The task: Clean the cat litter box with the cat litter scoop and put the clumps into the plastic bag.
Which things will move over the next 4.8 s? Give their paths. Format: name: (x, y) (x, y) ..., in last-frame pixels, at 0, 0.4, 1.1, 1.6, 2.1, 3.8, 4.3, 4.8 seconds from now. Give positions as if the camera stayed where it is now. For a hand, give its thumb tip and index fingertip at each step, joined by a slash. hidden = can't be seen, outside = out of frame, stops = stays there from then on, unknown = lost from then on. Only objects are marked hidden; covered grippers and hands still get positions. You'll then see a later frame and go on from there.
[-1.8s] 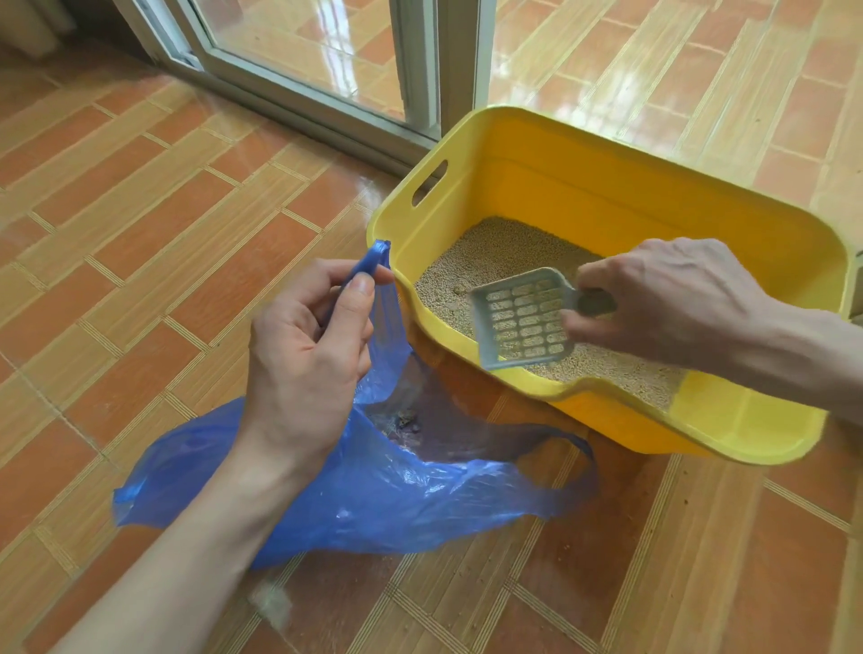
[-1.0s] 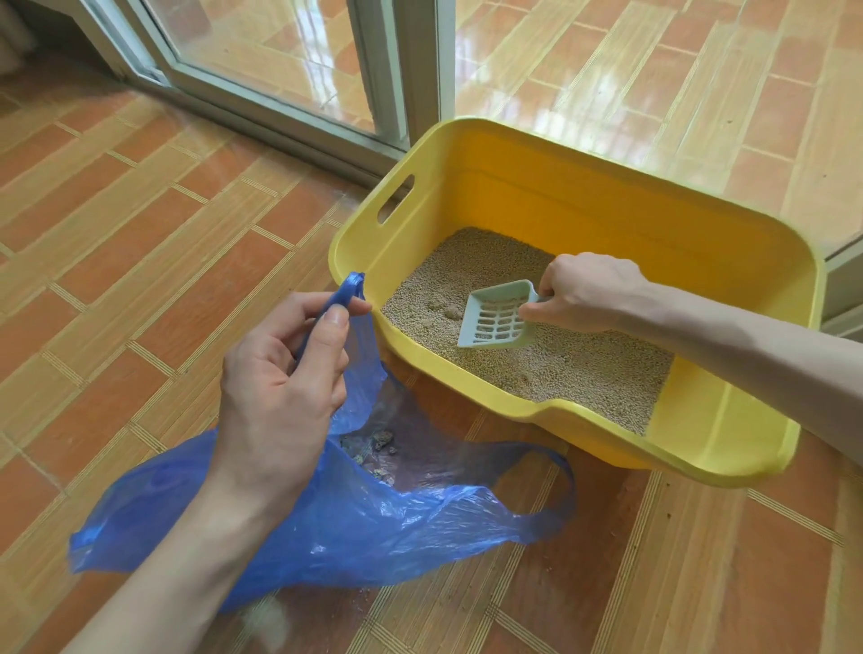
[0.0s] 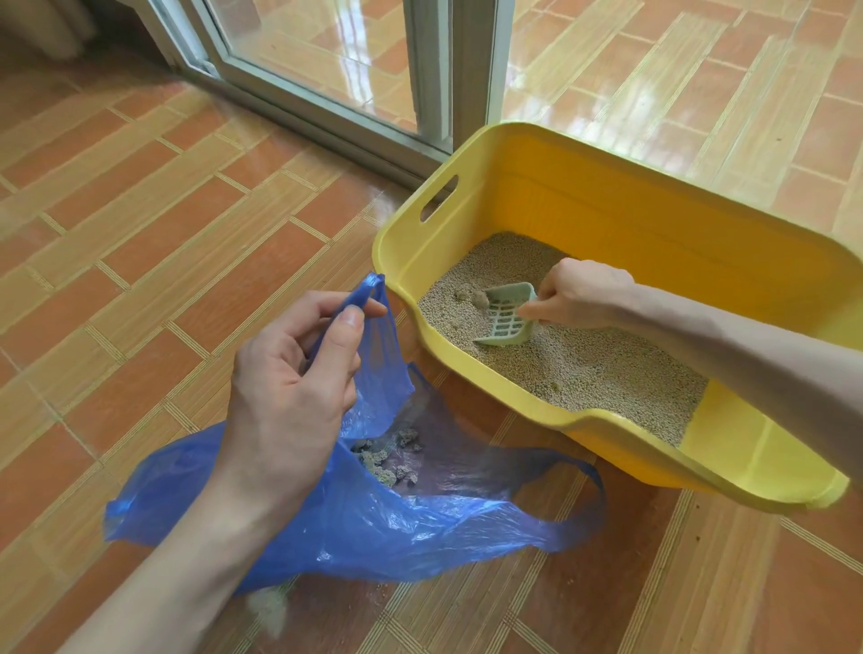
pale green slotted litter scoop: (508, 314) (512, 320) (517, 310) (521, 307) (453, 410) (414, 414) (538, 256) (493, 261)
blue plastic bag: (375, 496) (371, 501) (372, 499) (375, 497) (372, 503) (340, 496) (366, 484) (364, 483)
left hand: (348, 312)/(379, 317) (354, 312)/(384, 317) (353, 313)/(383, 320) (356, 311)/(384, 316) (345, 303)/(376, 308) (316, 299)/(352, 297) (333, 307)/(368, 307) (323, 314)/(354, 307)
right hand: (514, 306)/(541, 316) (529, 319)/(561, 340) (545, 312)/(577, 339) (550, 309)/(579, 337) (488, 388)/(552, 408) (465, 417)/(491, 421) (582, 242)/(604, 253) (524, 237)/(541, 241)

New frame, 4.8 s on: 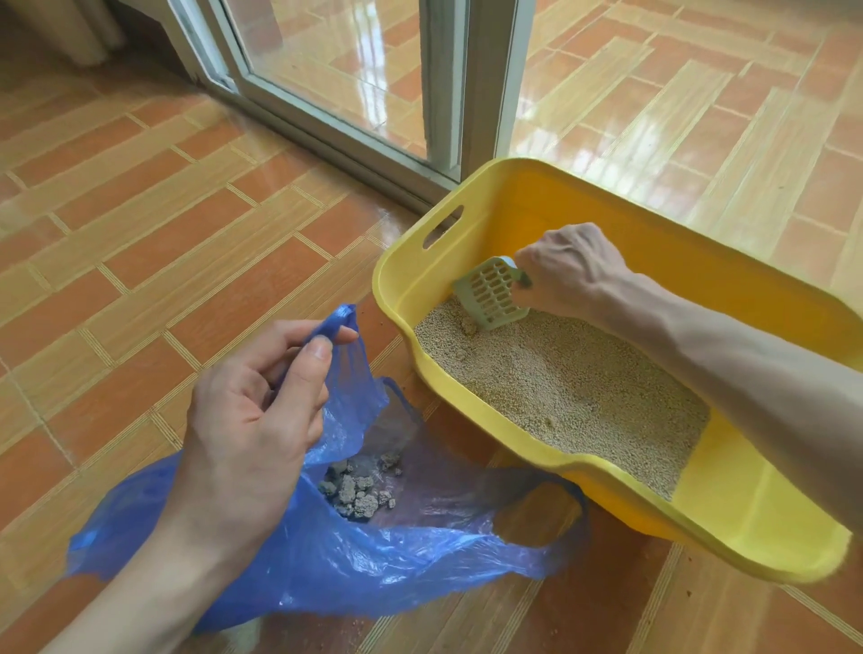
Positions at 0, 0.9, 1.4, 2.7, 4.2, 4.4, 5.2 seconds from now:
pale green slotted litter scoop: (494, 293) (484, 348) (504, 334) (478, 399) (374, 466) (380, 459) (606, 350)
blue plastic bag: (344, 526) (352, 540) (351, 539) (337, 544) (306, 555) (300, 560) (326, 557)
left hand: (316, 347)/(348, 339) (323, 349)/(361, 344) (336, 349)/(368, 345) (325, 341)/(361, 342) stops
right hand: (526, 271)/(542, 276) (503, 342)/(530, 361) (533, 334)/(557, 363) (530, 395)/(582, 425) (459, 511)/(439, 488) (475, 506)/(452, 486) (650, 381)/(657, 390)

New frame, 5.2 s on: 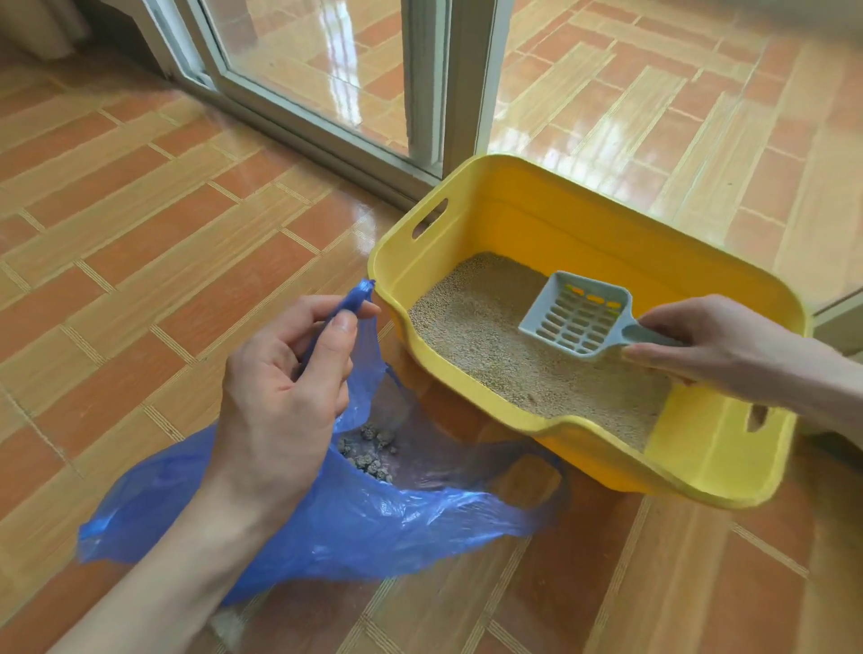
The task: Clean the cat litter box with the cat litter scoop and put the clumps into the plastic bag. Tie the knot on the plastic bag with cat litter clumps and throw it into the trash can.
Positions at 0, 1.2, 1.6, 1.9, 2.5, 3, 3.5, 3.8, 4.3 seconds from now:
pale green slotted litter scoop: (583, 318) (644, 407) stops
blue plastic bag: (351, 499) (354, 503) (310, 516) (292, 538) (309, 550) (257, 514) (281, 445) (240, 469) (148, 476)
left hand: (341, 318)/(372, 315) (336, 308)/(369, 310) (304, 299)/(342, 301) (272, 297)/(316, 297) (31, 255)/(99, 287) outside outside outside outside
right hand: (620, 348)/(626, 356) (602, 339)/(595, 310) (481, 466)/(484, 446) unknown

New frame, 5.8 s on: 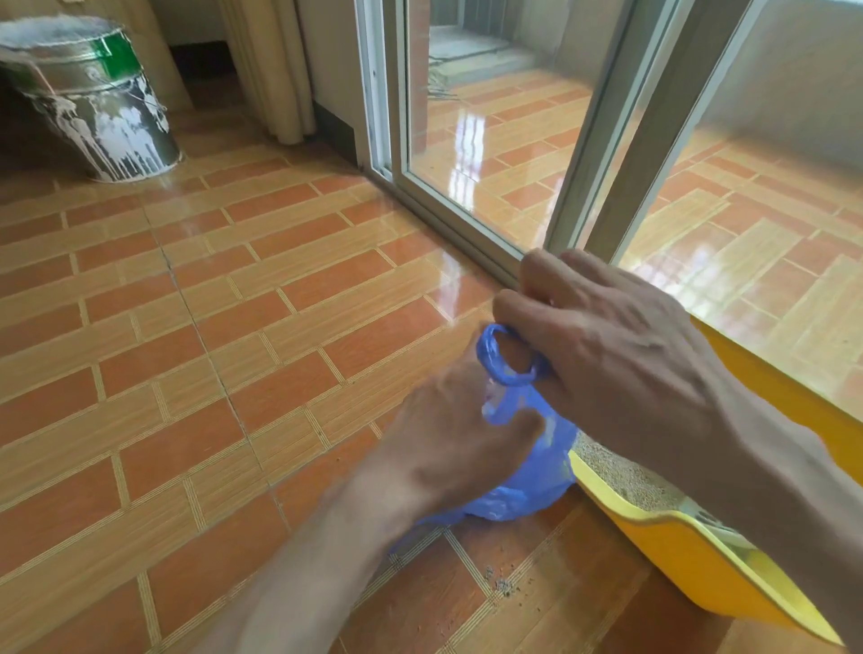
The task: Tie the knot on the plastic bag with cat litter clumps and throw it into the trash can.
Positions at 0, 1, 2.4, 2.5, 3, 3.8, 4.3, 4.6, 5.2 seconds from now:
blue plastic bag: (526, 458) (491, 445) (494, 445) (491, 452) (483, 440) (488, 357) (475, 401) (466, 415) (462, 423)
left hand: (531, 407)/(528, 409) (487, 345)/(513, 390) (469, 396)/(488, 368) (495, 389)/(501, 379) (463, 349)/(501, 341) (350, 246)/(339, 290) (339, 297)/(323, 327) (340, 333)/(321, 358) (325, 369)/(313, 387)
right hand: (504, 319)/(526, 345) (520, 318)/(557, 360) (513, 339)/(490, 354) (507, 338)/(476, 343) (505, 344)/(517, 348) (599, 242)/(611, 272) (610, 278)/(626, 304) (608, 307)/(625, 330) (624, 355)/(633, 368)

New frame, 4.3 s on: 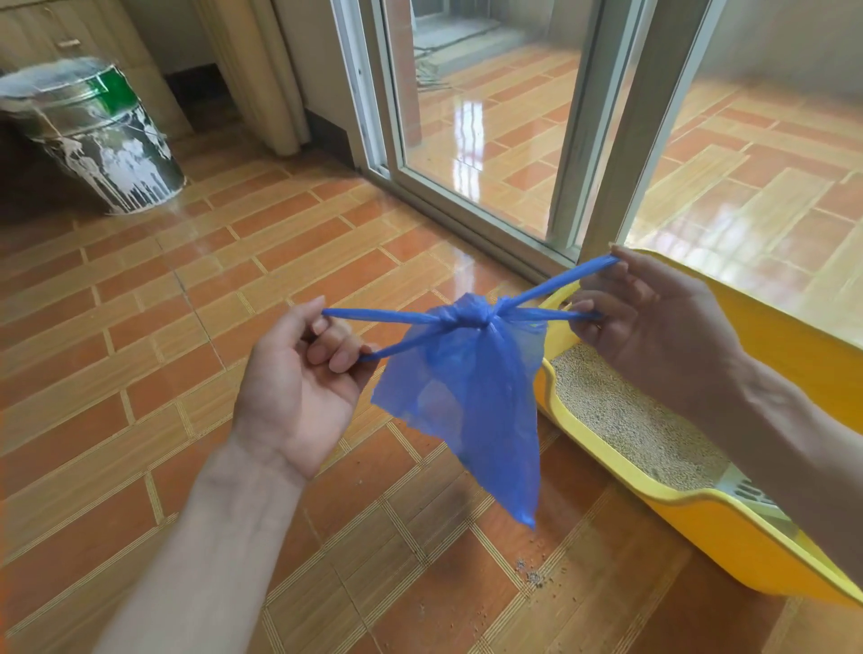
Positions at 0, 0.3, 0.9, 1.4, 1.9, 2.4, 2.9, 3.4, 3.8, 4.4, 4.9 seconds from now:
blue plastic bag: (475, 391) (470, 407) (470, 415) (472, 418) (473, 407) (492, 362) outside hidden hidden hidden hidden
left hand: (327, 298)/(311, 330) (335, 336)/(317, 362) (329, 373)/(316, 392) (316, 362)/(307, 382) (418, 268)/(437, 274) (502, 249)/(506, 235) outside unknown
right hand: (608, 248)/(626, 272) (610, 279)/(630, 301) (636, 328)/(647, 341) (644, 329)/(644, 342) (579, 288)/(546, 268) (496, 269)/(490, 241) outside unknown

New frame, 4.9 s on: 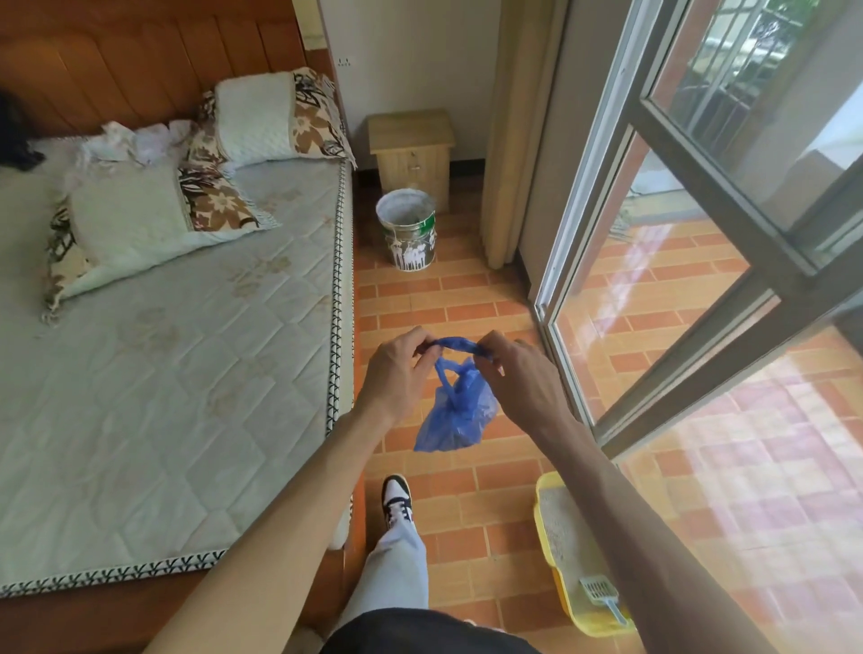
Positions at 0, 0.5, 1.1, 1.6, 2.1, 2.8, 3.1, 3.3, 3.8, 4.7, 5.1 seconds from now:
blue plastic bag: (458, 409) (407, 307) (371, 205) (376, 157) (381, 117) (382, 101) (388, 102) (391, 111) (398, 158) (404, 204) (403, 185)
left hand: (438, 347)/(438, 353) (400, 268)/(403, 272) (371, 182)/(373, 185) (376, 137)/(379, 137) (378, 110)/(381, 110) (380, 93)/(382, 95) (385, 100)/(387, 100) (388, 110)/(390, 109) (395, 156)/(394, 157) (401, 199)/(400, 202) (394, 181)/(393, 181)
right hand: (481, 355)/(483, 355) (433, 274)/(432, 272) (393, 188)/(395, 191) (394, 136)/(396, 139) (395, 108)/(395, 108) (393, 99)/(392, 100) (394, 101)/(396, 103) (396, 110)/(397, 112) (405, 157)/(404, 159) (411, 202)/(411, 201) (412, 179)/(415, 178)

